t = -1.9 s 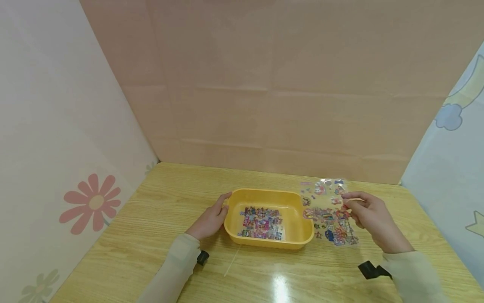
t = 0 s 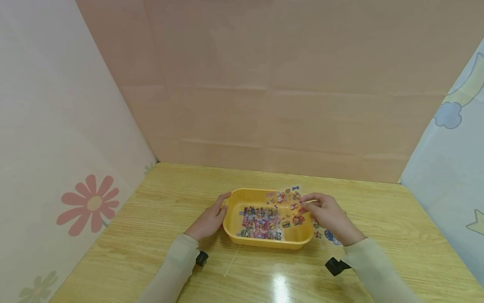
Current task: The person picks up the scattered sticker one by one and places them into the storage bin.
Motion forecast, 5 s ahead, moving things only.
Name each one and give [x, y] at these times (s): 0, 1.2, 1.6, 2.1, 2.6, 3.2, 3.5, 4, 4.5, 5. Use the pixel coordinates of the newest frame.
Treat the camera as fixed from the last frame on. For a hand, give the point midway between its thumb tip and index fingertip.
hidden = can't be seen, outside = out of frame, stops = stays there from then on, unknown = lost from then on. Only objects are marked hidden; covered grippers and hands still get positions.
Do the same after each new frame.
clear sticker sheet with pink cartoon figures: [285, 210] [257, 222] stops
right hand: [307, 203] [301, 209] [300, 210] [304, 208] [314, 208] [326, 212] [331, 215] [338, 220] [339, 223] [342, 224]

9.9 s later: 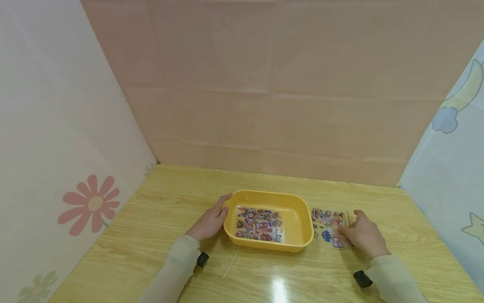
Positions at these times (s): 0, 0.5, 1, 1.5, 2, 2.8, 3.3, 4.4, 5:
clear sticker sheet with blue and multicolored figures: [330, 226] [330, 226] [333, 221] [335, 218] [336, 213] [333, 207] [324, 208] [303, 205] [290, 208]
right hand: [354, 221] [356, 220] [359, 215] [362, 211] [365, 207] [363, 199] [351, 200] [329, 197] [315, 199]

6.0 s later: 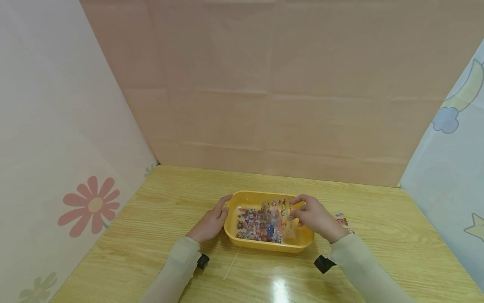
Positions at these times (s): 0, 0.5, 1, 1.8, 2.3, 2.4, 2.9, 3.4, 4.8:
clear sticker sheet with blue and multicolored figures: [275, 221] [258, 225] stops
right hand: [297, 210] [297, 211] [297, 212] [320, 213] [339, 221] [342, 222] [347, 227] [347, 229] [352, 229]

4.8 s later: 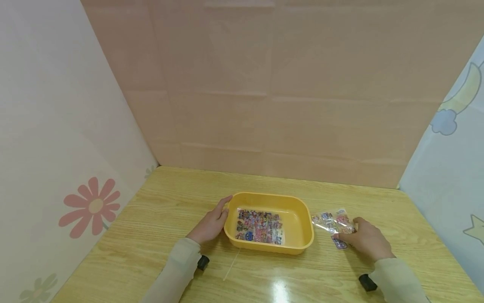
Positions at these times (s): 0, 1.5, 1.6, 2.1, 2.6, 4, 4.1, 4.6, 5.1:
clear sticker sheet with square pictures: [334, 227] [332, 225] [333, 225] [334, 223] [335, 220] [334, 205] [332, 204] [322, 205] [306, 206]
right hand: [352, 230] [359, 225] [359, 224] [359, 224] [362, 221] [362, 207] [359, 206] [348, 206] [332, 206]

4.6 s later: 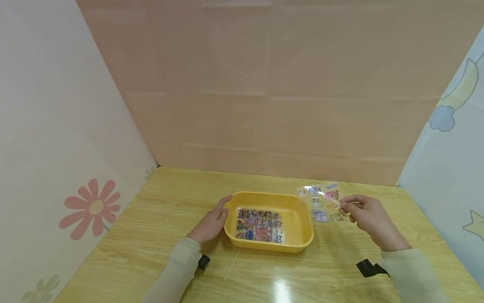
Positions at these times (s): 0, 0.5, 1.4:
clear sticker sheet with square pictures: [320, 203] [304, 204] [279, 213]
right hand: [347, 203] [331, 204] [302, 211]

